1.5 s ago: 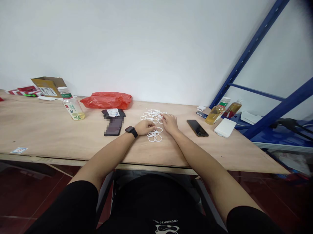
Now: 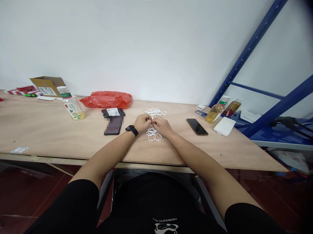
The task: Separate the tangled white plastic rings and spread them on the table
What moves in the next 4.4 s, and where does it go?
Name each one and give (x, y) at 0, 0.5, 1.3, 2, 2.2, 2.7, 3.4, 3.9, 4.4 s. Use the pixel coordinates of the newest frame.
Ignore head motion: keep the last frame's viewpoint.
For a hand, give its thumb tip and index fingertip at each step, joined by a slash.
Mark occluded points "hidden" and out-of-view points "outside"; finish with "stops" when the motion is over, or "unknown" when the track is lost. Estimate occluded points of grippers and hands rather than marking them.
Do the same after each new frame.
left hand: (149, 121)/(151, 122) (151, 124)/(152, 123) (151, 119)/(153, 117) (149, 118)/(151, 117) (148, 117)/(150, 116) (147, 120)/(151, 120) (153, 125)/(153, 127) (149, 117)/(151, 115) (146, 118)/(150, 117)
right hand: (153, 123)/(150, 124) (163, 120)/(161, 117) (154, 123)/(151, 122) (154, 123)/(151, 123) (154, 123)/(150, 121) (158, 120)/(156, 119) (160, 122)/(160, 122) (153, 121)/(152, 118) (163, 117)/(164, 114)

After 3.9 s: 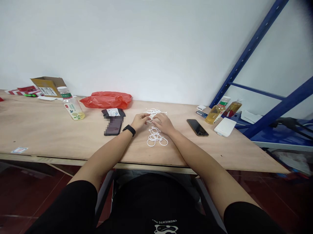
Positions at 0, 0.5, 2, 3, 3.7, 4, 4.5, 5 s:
white plastic ring: (149, 120) (149, 121) (148, 132) stops
white plastic ring: hidden (164, 113) (167, 122) (166, 121) (165, 120) (166, 122) (163, 123) (161, 122)
white plastic ring: hidden hidden hidden (147, 116) (146, 121) (146, 123) (149, 123) (149, 124)
right hand: (153, 121)/(152, 119) (163, 117)/(164, 115) (168, 119)/(165, 117) (168, 118)/(164, 117) (168, 118)/(165, 118) (168, 118)/(164, 119) (164, 121)/(159, 121) (159, 122)/(157, 120)

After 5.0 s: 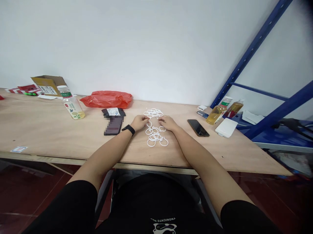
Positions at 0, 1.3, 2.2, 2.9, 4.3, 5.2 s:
white plastic ring: (161, 122) (165, 123) (170, 126) (171, 125) (171, 125) (168, 129)
white plastic ring: (149, 124) (151, 123) (146, 120) (148, 126) (145, 135) (145, 135)
right hand: (160, 122)/(157, 120) (164, 118)/(163, 117) (169, 120)/(167, 121) (170, 117)/(168, 116) (169, 117)/(168, 117) (167, 120)/(165, 118)

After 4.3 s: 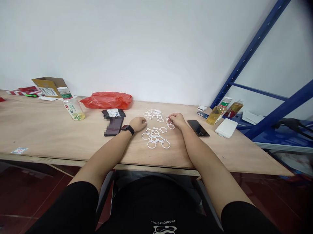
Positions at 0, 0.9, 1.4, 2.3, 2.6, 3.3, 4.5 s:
white plastic ring: (171, 126) (169, 130) (173, 134) stops
white plastic ring: hidden hidden (149, 120) (146, 123) (146, 122) (147, 123) (150, 128)
white plastic ring: (160, 120) (160, 120) (157, 120) (158, 123) (163, 122) (166, 120) (162, 126)
left hand: (146, 123)/(146, 122) (149, 122)/(149, 122) (151, 121)/(152, 117) (147, 120)/(149, 119) (145, 120)/(147, 120) (145, 120)/(149, 121) (147, 120)/(150, 120)
right hand: (169, 118)/(169, 117) (167, 121)/(165, 119) (162, 121)/(159, 118) (157, 124)/(156, 119) (163, 120)/(161, 121) (168, 117)/(165, 119) (164, 118)/(159, 115)

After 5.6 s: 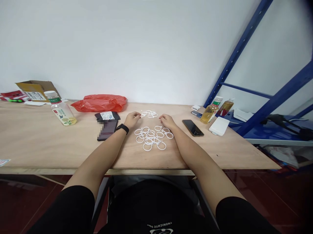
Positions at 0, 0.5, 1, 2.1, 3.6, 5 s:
left hand: (139, 116)/(141, 116) (138, 119)/(141, 118) (137, 118)/(140, 120) (142, 121)/(140, 122) (138, 118)/(139, 117) (138, 119)/(139, 118)
right hand: (162, 119)/(159, 119) (164, 118)/(160, 121) (155, 122)/(152, 123) (156, 122)/(154, 121) (161, 122)/(159, 118) (167, 117)/(164, 114)

